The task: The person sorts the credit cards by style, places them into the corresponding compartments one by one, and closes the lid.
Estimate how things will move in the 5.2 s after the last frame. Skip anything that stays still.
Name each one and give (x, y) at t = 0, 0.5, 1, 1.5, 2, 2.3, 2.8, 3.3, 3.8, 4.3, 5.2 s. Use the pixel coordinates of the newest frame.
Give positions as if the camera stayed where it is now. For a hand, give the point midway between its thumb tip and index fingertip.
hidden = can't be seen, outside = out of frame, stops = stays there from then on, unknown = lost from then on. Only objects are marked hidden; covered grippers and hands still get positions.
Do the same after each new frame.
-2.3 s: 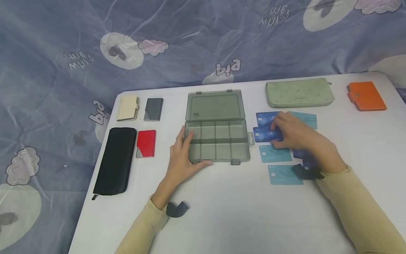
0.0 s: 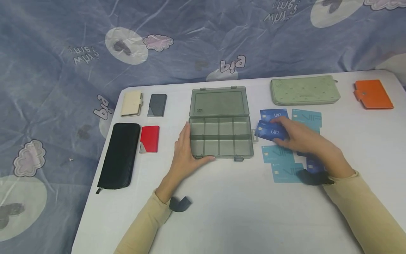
dark blue VIP card: (271, 131) (272, 130) (253, 120) (233, 123) (232, 128) (232, 128) (232, 128) (232, 128) (232, 128) (232, 128) hidden
dark blue VIP card: (274, 115) (274, 115) (274, 115) (274, 115) (274, 115) (274, 115) (268, 125) (269, 125) (271, 125) (273, 125) (233, 124)
right hand: (277, 132) (277, 131) (259, 121) (238, 125) (260, 126) (273, 132) (277, 126) (275, 126) (276, 126) (278, 125) (236, 126)

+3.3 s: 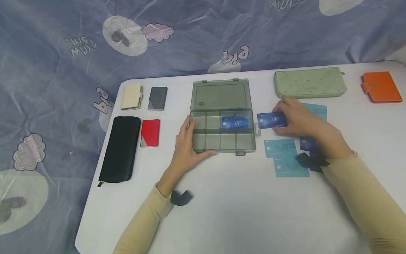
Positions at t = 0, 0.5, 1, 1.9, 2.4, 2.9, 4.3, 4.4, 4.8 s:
dark blue VIP card: (272, 120) (274, 120) (276, 119) (235, 118) (235, 122) stops
light teal VIP card: (280, 148) (280, 148) (280, 148) (280, 148) (280, 148) (281, 148) (284, 129) (281, 127) (239, 139)
right hand: (279, 121) (280, 121) (282, 120) (238, 121) (269, 132) (286, 144) (289, 132) (284, 131) (246, 140)

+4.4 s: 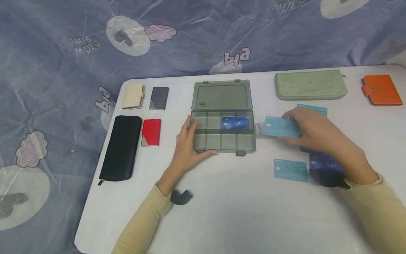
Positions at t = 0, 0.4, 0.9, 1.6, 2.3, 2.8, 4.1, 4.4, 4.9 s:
light teal VIP card: (282, 128) (240, 139) (236, 142) (236, 142) (236, 142) (236, 142) hidden hidden hidden
light teal VIP card: (291, 170) (291, 170) (291, 170) (286, 153) (282, 147) (271, 144) (239, 140) stops
right hand: (285, 132) (246, 141) (264, 148) (285, 152) (284, 148) (272, 147) (239, 142) (242, 144) (292, 126)

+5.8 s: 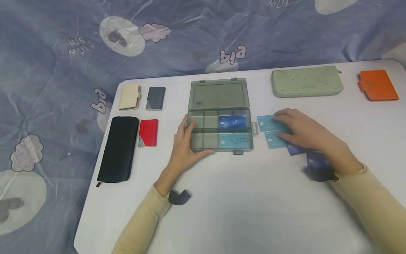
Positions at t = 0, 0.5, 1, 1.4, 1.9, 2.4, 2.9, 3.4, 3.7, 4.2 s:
light teal VIP card: (273, 123) (272, 122) (274, 121) (274, 121) (274, 120) (274, 120) (264, 122) (236, 137) (234, 139) (230, 139)
right hand: (278, 128) (280, 123) (282, 123) (281, 122) (281, 123) (279, 121) (266, 126) (238, 141) (238, 142) (279, 140)

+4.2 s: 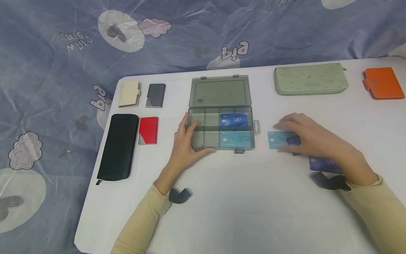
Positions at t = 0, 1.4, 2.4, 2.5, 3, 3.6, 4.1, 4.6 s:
light teal VIP card: (282, 140) (279, 124) (244, 137) (239, 137) (235, 139) stops
dark blue VIP card: (298, 143) (298, 143) (298, 143) (298, 143) (298, 143) (305, 144) (300, 139) (299, 131)
right hand: (282, 139) (283, 126) (248, 138) (242, 138) (251, 139) (311, 144) (305, 140) (304, 133)

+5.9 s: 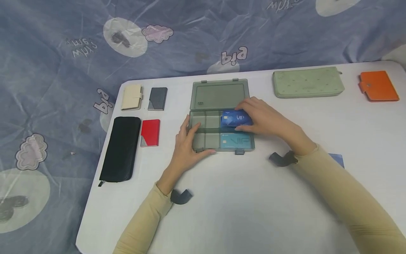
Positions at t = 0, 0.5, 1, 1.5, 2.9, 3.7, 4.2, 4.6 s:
dark blue VIP card: (337, 159) (337, 159) (324, 160) (328, 156) (304, 141) (274, 124) (234, 119) (235, 121)
right hand: (242, 121) (250, 124) (305, 146) (318, 145) (306, 143) (275, 125) (239, 121) (240, 123)

